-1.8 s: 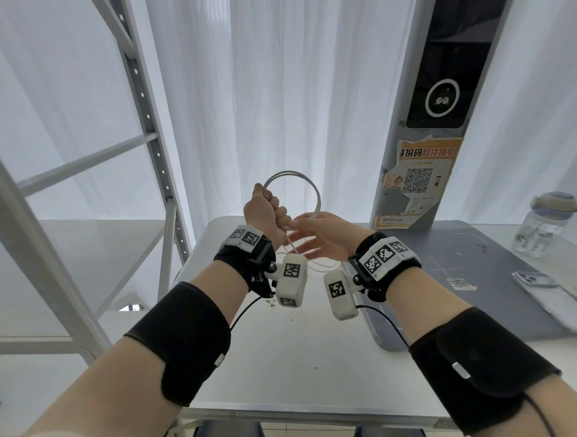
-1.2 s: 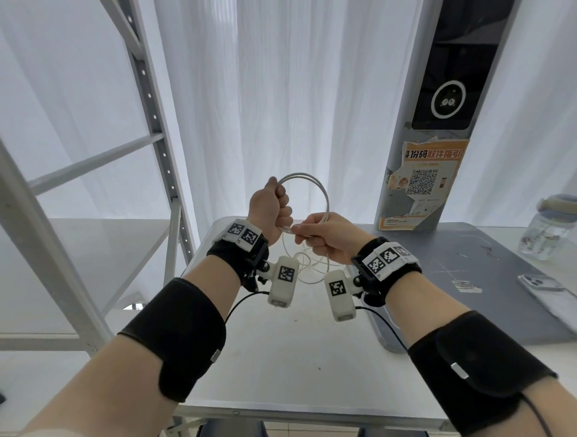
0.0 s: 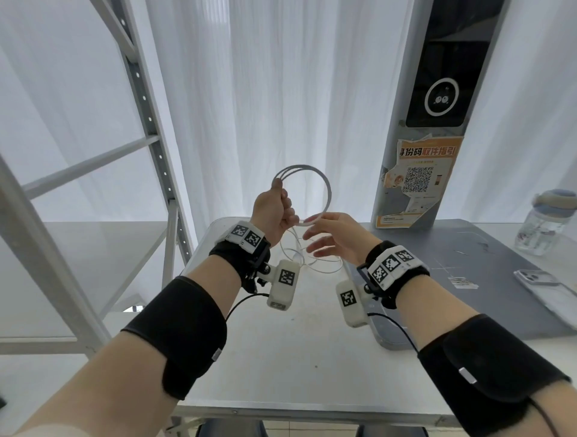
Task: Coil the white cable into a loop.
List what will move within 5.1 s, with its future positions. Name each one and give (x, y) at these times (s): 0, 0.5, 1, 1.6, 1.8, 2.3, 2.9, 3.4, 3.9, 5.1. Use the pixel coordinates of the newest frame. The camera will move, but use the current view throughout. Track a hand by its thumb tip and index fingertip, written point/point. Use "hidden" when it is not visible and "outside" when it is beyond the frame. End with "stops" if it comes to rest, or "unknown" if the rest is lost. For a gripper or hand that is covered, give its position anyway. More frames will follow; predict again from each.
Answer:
white cable: (305, 223) (311, 252) (311, 258) (313, 258) (312, 251) (312, 256) (306, 242) (310, 252) (318, 244) (316, 237)
left hand: (277, 179)/(281, 197) (299, 207)/(303, 216) (302, 211)/(308, 220) (307, 209)/(311, 220) (303, 203)/(300, 220) (311, 208)/(305, 226) (296, 189)/(291, 207) (305, 198)/(301, 217) (312, 181)/(304, 204) (305, 177)/(299, 197)
right hand: (307, 228)/(305, 228) (316, 189)/(310, 214) (308, 208)/(307, 202) (306, 204)/(306, 204) (320, 202)/(316, 200) (310, 200)/(325, 226) (324, 184)/(333, 203) (315, 197)/(311, 214) (341, 178)/(357, 196) (337, 168)/(351, 198)

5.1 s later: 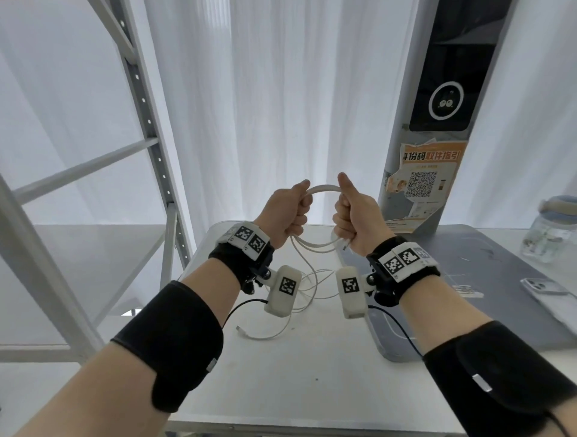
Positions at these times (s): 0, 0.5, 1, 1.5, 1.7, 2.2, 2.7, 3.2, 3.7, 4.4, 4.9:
white cable: (317, 245) (323, 245) (321, 248) (319, 252) (321, 250) (323, 248) (317, 252) (313, 250) (315, 260) (317, 246) (320, 249)
left hand: (306, 183)/(301, 203) (319, 191)/(312, 212) (317, 195)/(311, 220) (314, 201)/(310, 225) (313, 191)/(298, 207) (313, 186)/(302, 209) (308, 188)/(312, 214) (298, 185)/(310, 206) (310, 191)/(316, 215) (304, 183)/(297, 204) (308, 189)/(297, 214)
right hand: (340, 174)/(355, 204) (344, 181)/(358, 203) (332, 191)/(345, 214) (324, 193)/(332, 218) (327, 180)/(345, 209) (332, 195)/(344, 205) (335, 179)/(346, 209) (338, 189)/(322, 196) (328, 192)/(317, 212) (343, 178)/(345, 203) (341, 172)/(350, 197)

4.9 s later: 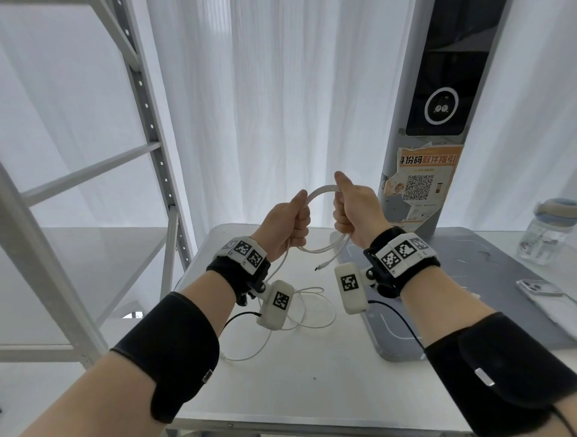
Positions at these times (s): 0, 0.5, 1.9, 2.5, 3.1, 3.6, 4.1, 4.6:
white cable: (317, 250) (311, 234) (296, 231) (295, 230) (298, 227) (297, 241) (297, 225) (307, 221)
left hand: (305, 191)/(295, 216) (286, 175)/(281, 199) (263, 189)/(270, 205) (265, 189)/(273, 205) (267, 187)/(270, 203) (273, 187)/(273, 205) (273, 179)/(283, 195) (293, 202)/(302, 215)
right hand: (338, 175)/(347, 199) (320, 184)/(327, 202) (307, 217)/(309, 220) (300, 230)/(311, 221) (290, 231)/(284, 242) (301, 232)/(303, 238) (301, 222)/(301, 226) (304, 222)/(300, 224)

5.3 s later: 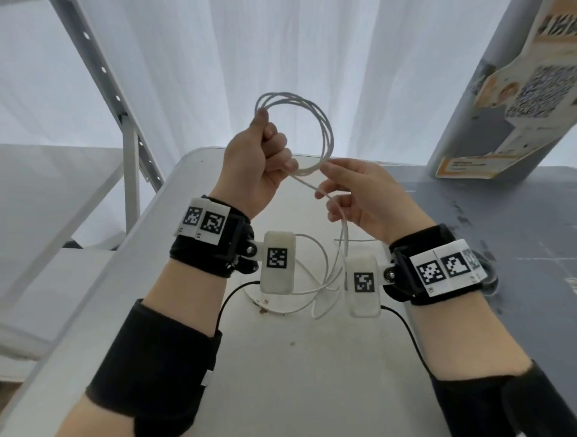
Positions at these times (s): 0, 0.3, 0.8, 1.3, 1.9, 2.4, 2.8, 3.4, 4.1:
white cable: (305, 172) (317, 209) (320, 219) (320, 224) (320, 230) (296, 193) (307, 203) (336, 261) (386, 238)
left hand: (264, 112)/(268, 136) (294, 129)/(285, 159) (307, 137)/(313, 166) (304, 153)/(317, 174) (317, 138)/(301, 167) (265, 111)/(272, 145) (285, 113)/(288, 149) (340, 91)/(348, 150) outside/(383, 72)
right hand: (321, 167)/(317, 170) (352, 143)/(339, 144) (350, 145)/(335, 136) (352, 156)/(335, 148) (347, 159)/(329, 155) (362, 138)/(348, 129) (341, 145)/(326, 141) (353, 59)/(335, 102) outside/(534, 30)

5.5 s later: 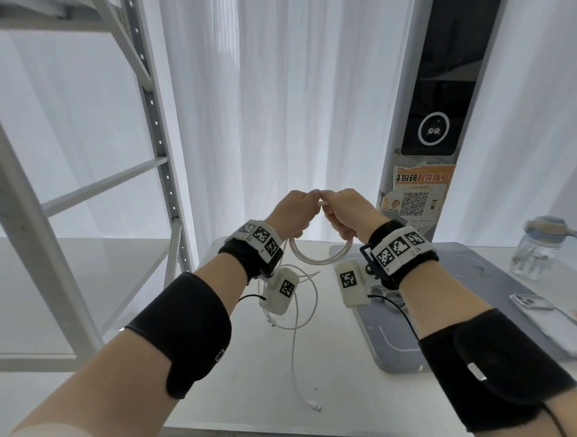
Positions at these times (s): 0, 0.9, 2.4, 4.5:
white cable: (316, 259) (319, 259) (316, 264) (352, 233)
left hand: (316, 193)/(312, 212) (315, 192)/(307, 208) (317, 198)/(313, 225) (261, 244)/(265, 239)
right hand: (322, 194)/(330, 210) (328, 187)/(338, 207) (321, 197)/(325, 224) (393, 201)/(384, 206)

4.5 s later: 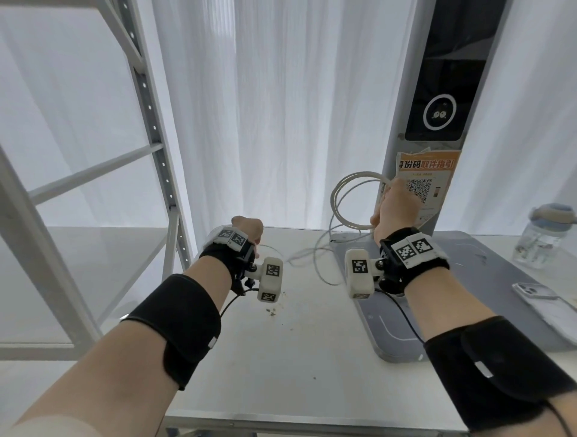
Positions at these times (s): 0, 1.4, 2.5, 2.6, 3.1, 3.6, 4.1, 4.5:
white cable: (353, 222) (332, 228) (327, 225) (324, 225) (327, 238) (323, 239) (324, 241) (319, 239)
left hand: (259, 233)/(263, 228) (331, 201)/(323, 215) (321, 200)/(318, 214) (317, 197)/(313, 214) (319, 210)/(313, 223) (313, 204)/(307, 218) (313, 202)/(307, 217) (306, 193)/(308, 214)
right hand: (396, 188)/(387, 194) (362, 168)/(358, 187) (359, 175)/(353, 193) (357, 176)/(350, 197) (343, 176)/(338, 200) (341, 184)/(331, 199) (330, 179)/(332, 205) (329, 177)/(335, 198)

